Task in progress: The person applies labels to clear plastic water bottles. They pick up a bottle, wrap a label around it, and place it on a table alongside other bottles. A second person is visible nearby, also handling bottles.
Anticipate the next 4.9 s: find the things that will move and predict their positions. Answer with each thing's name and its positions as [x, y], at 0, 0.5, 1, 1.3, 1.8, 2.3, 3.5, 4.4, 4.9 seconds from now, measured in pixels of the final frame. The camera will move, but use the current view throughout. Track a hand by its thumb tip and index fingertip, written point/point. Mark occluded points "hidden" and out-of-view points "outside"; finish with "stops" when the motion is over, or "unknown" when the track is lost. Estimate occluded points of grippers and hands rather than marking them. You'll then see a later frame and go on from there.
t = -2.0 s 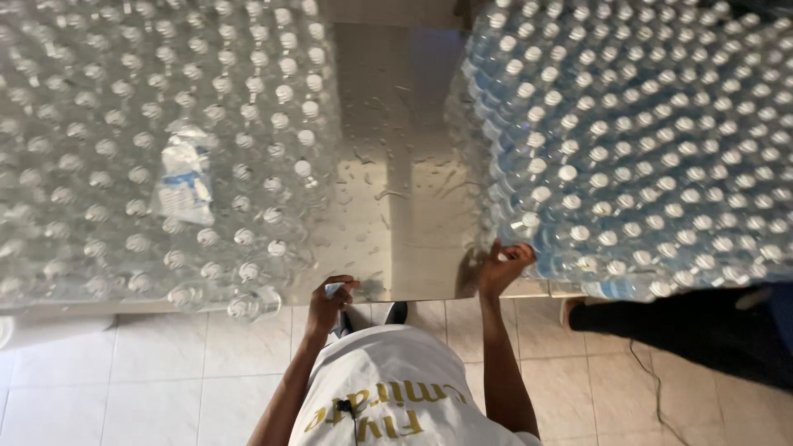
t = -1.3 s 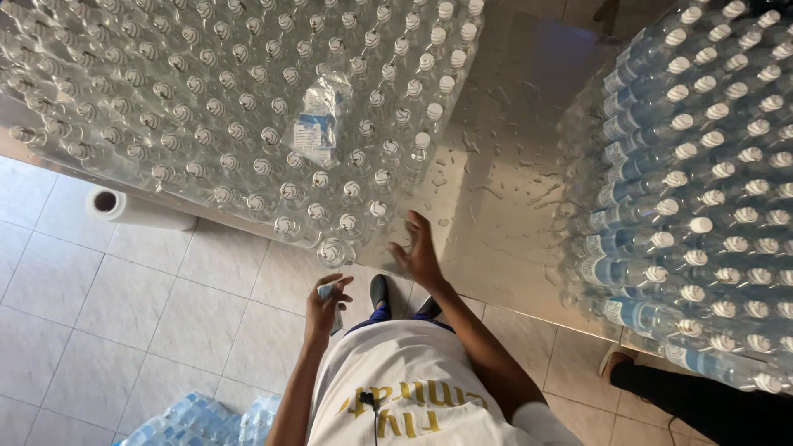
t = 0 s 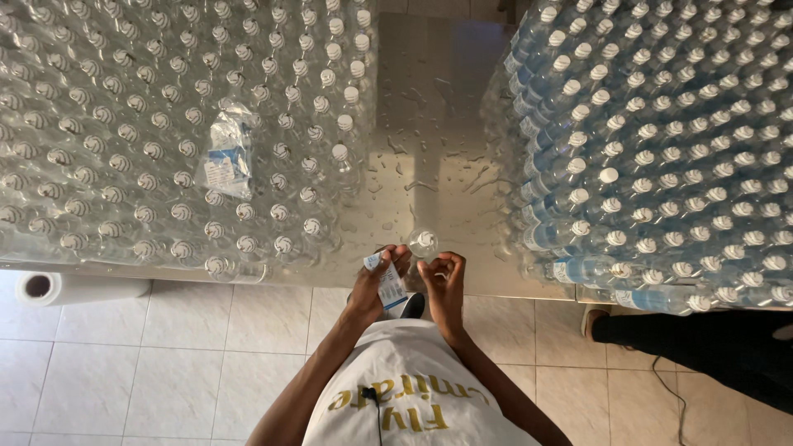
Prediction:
stack of blue and white labels: [387, 281] [382, 287] [376, 280] [376, 292] [377, 281] [383, 269] [393, 231] [365, 262] [364, 266]
blue and white label sleeve: hidden hidden [387, 285] [395, 280] [386, 287] [405, 288] [422, 237] [410, 247] [413, 248]
left hand: [390, 257]/[397, 248] [385, 258]/[392, 251] [373, 262]/[384, 257] [383, 273]/[392, 268] [383, 263]/[399, 263] [408, 289]/[409, 281] [409, 234]/[419, 224] [382, 261]/[389, 254] [379, 269]/[388, 261]
right hand: [421, 270]/[441, 263] [389, 295]/[400, 292] [398, 288]/[402, 283] [408, 291]/[408, 289] [399, 294]/[398, 294] [415, 292]/[417, 290] [420, 270]/[438, 211] [416, 269]/[401, 235] [399, 267]/[406, 232]

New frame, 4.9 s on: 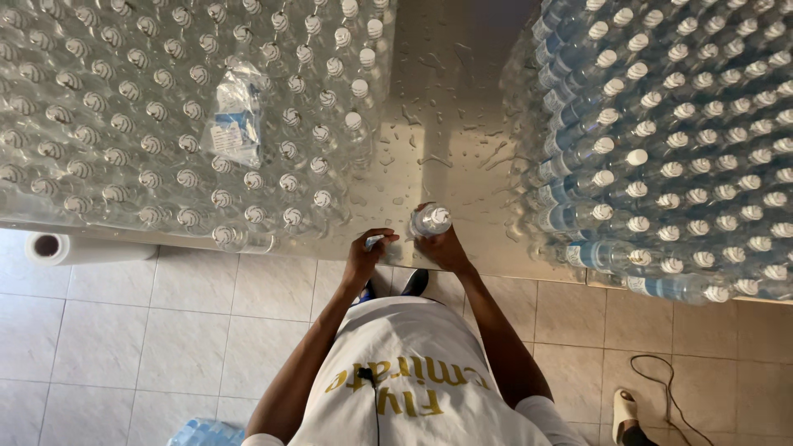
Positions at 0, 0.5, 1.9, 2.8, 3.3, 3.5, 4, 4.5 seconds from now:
stack of blue and white labels: [373, 240] [404, 253] [349, 267] [390, 236] [411, 220] [412, 195] [425, 200] [418, 202]
clear bottle with white cap: [430, 222] [487, 243] [572, 245] stops
clear bottle with white cap: [328, 209] [328, 209] [362, 217] [454, 211] stops
blue and white label sleeve: [424, 224] [479, 243] [557, 244] stops
blue and white label sleeve: hidden hidden hidden [420, 253] [440, 230] [455, 208] stops
left hand: [388, 244]/[397, 236] [411, 235]/[420, 226] [346, 247]/[340, 231] [396, 218]/[397, 209] [441, 237]/[437, 223] [446, 209]/[437, 196] stops
right hand: [409, 243]/[418, 207] [470, 249]/[506, 232] [350, 237]/[373, 207] [420, 255]/[429, 251] [454, 238]/[453, 232] [474, 219]/[476, 217] [464, 230]/[464, 213] [458, 236]/[460, 195]

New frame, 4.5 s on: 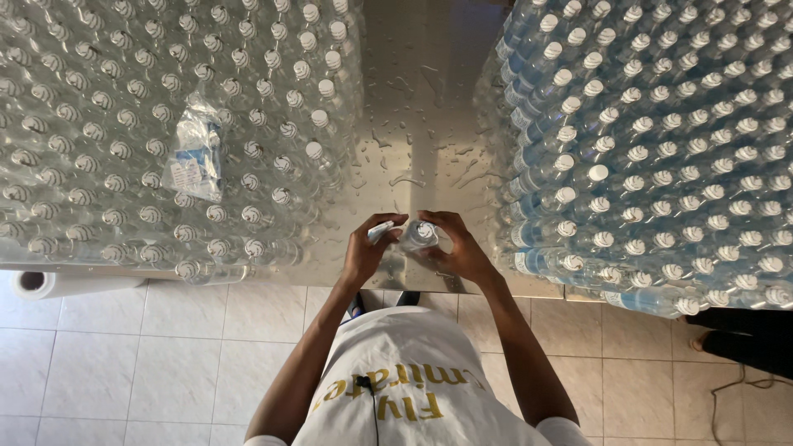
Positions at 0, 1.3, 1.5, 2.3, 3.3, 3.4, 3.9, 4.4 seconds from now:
stack of blue and white labels: [380, 229] [351, 259] [355, 259] [398, 262] [333, 307] [329, 310] [313, 313] [307, 279]
clear bottle with white cap: [420, 235] [416, 236] [417, 236] [509, 290] [511, 114] stops
clear bottle with white cap: [321, 166] [321, 166] [321, 166] [321, 166] [321, 166] [321, 166] [321, 166] [345, 190]
blue and white label sleeve: [418, 237] [411, 238] [413, 238] [497, 287] [501, 123] stops
left hand: [404, 236]/[404, 222] [376, 267]/[370, 250] [378, 268]/[375, 252] [410, 279]/[419, 263] [352, 304]/[348, 296] [348, 306]/[345, 299] [321, 299]/[323, 289] [307, 264]/[325, 247]
right hand: [423, 260]/[423, 220] [395, 258]/[416, 216] [397, 257]/[413, 221] [485, 295]/[524, 290] [483, 123]/[540, 125] [464, 144]/[495, 131] [418, 159]/[426, 137] [327, 207]/[351, 179]

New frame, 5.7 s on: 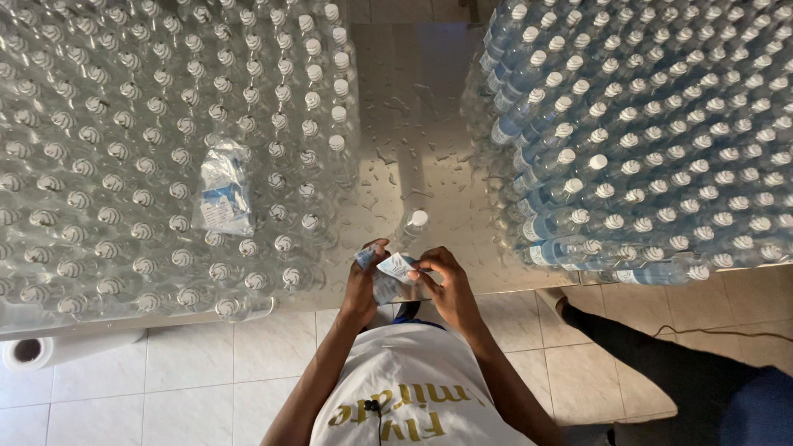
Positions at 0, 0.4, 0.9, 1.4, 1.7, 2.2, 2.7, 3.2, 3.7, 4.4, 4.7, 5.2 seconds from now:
stack of blue and white labels: [374, 268] [389, 247] [387, 206] [391, 207] [392, 214] [378, 223] [362, 244] [361, 247] [368, 251] [344, 261] [338, 272] [350, 282]
clear bottle with white cap: [411, 230] [411, 230] [411, 230] [411, 230] [417, 225] [417, 225] [413, 227] [414, 225] [431, 216] [517, 133] stops
clear bottle with white cap: [339, 160] [339, 160] [339, 160] [339, 160] [339, 160] [339, 160] [339, 160] [339, 160] [339, 160] [339, 160] [339, 160] [355, 173]
blue and white label sleeve: [398, 266] [416, 257] [417, 209] [419, 217] [418, 222] [415, 225] [408, 229] [408, 229] [429, 222] [507, 143] stops
left hand: [380, 254]/[388, 248] [416, 259]/[412, 247] [413, 209]/[410, 200] [414, 210]/[414, 203] [414, 215]/[416, 211] [393, 221]/[399, 217] [378, 239]/[382, 235] [377, 243]/[381, 238] [383, 247]/[385, 244] [358, 260]/[361, 253] [351, 268]/[358, 261] [347, 265]/[356, 258]
right hand: [412, 280]/[416, 276] [430, 260]/[428, 259] [434, 227]/[432, 228] [431, 235]/[430, 233] [423, 244]/[434, 190] [409, 248]/[424, 196] [400, 248]/[409, 209] [402, 249]/[406, 221] [411, 231]/[435, 202] [483, 156]/[492, 137] [447, 150]/[464, 130] [347, 193]/[361, 162]

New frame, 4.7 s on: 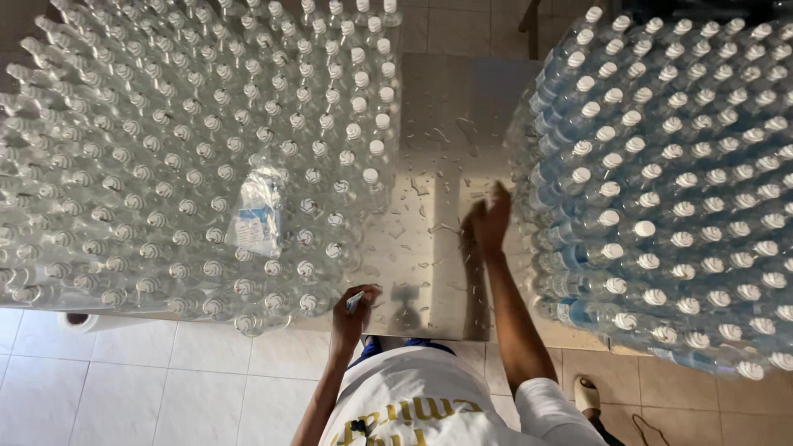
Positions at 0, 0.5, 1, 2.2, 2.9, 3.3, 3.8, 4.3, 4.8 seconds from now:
stack of blue and white labels: [354, 300] [365, 313] [395, 291] [407, 271] [418, 241] [410, 245] [376, 290] [379, 294] [390, 291]
clear bottle with white cap: [370, 192] [385, 206] [437, 259] [437, 259] [437, 259] [440, 260] [435, 258] [437, 257] [480, 246]
blue and white label sleeve: hidden hidden hidden [428, 286] [437, 253] [436, 261] [426, 260] [428, 260] [469, 250]
left hand: [367, 298]/[375, 292] [364, 296]/[374, 288] [400, 274]/[404, 263] [430, 288]/[434, 273] [438, 250]/[443, 237] [427, 246]/[433, 240] [384, 291]/[393, 286] [393, 296]/[398, 291] [398, 299]/[408, 292]
right hand: [479, 195]/[501, 177] [374, 224]/[392, 195] [447, 300]/[465, 286] [445, 294]/[442, 285] [448, 278]/[447, 272] [437, 286]/[450, 237] [417, 277]/[423, 245] [421, 276]/[426, 245] [462, 251]/[495, 239]

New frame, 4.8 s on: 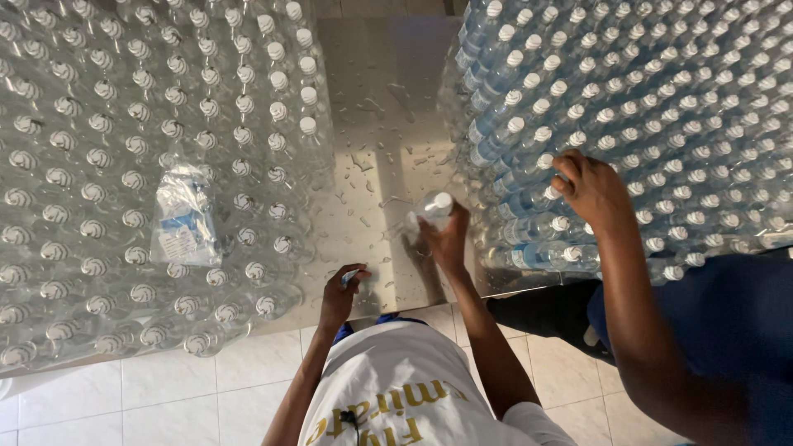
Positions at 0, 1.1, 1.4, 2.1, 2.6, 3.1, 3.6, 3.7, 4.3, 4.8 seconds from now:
stack of blue and white labels: [351, 275] [319, 329] [326, 325] [353, 296] [348, 291] [345, 279] [352, 274] [352, 272] [360, 268] [359, 218]
clear bottle with white cap: [291, 251] [292, 255] [333, 249] [400, 249] [410, 239] [391, 236] stops
blue and white label sleeve: hidden hidden hidden hidden hidden hidden [365, 279] [365, 275] [391, 275] [392, 225]
left hand: [361, 281]/[369, 272] [329, 318]/[333, 300] [334, 312]/[341, 292] [357, 276]/[358, 264] [350, 273]/[347, 260] [349, 258]/[344, 245] [358, 258]/[352, 244] [341, 257]/[351, 243] [389, 284]/[383, 261] [392, 220]/[385, 212]
right hand: [416, 221]/[446, 202] [286, 273]/[296, 235] [320, 270]/[337, 234] [395, 279]/[430, 231] [421, 264]/[424, 226] [393, 258]/[392, 221] [371, 288]/[383, 286] [369, 283]/[379, 282] [407, 277]/[393, 266] [411, 236]/[416, 237]

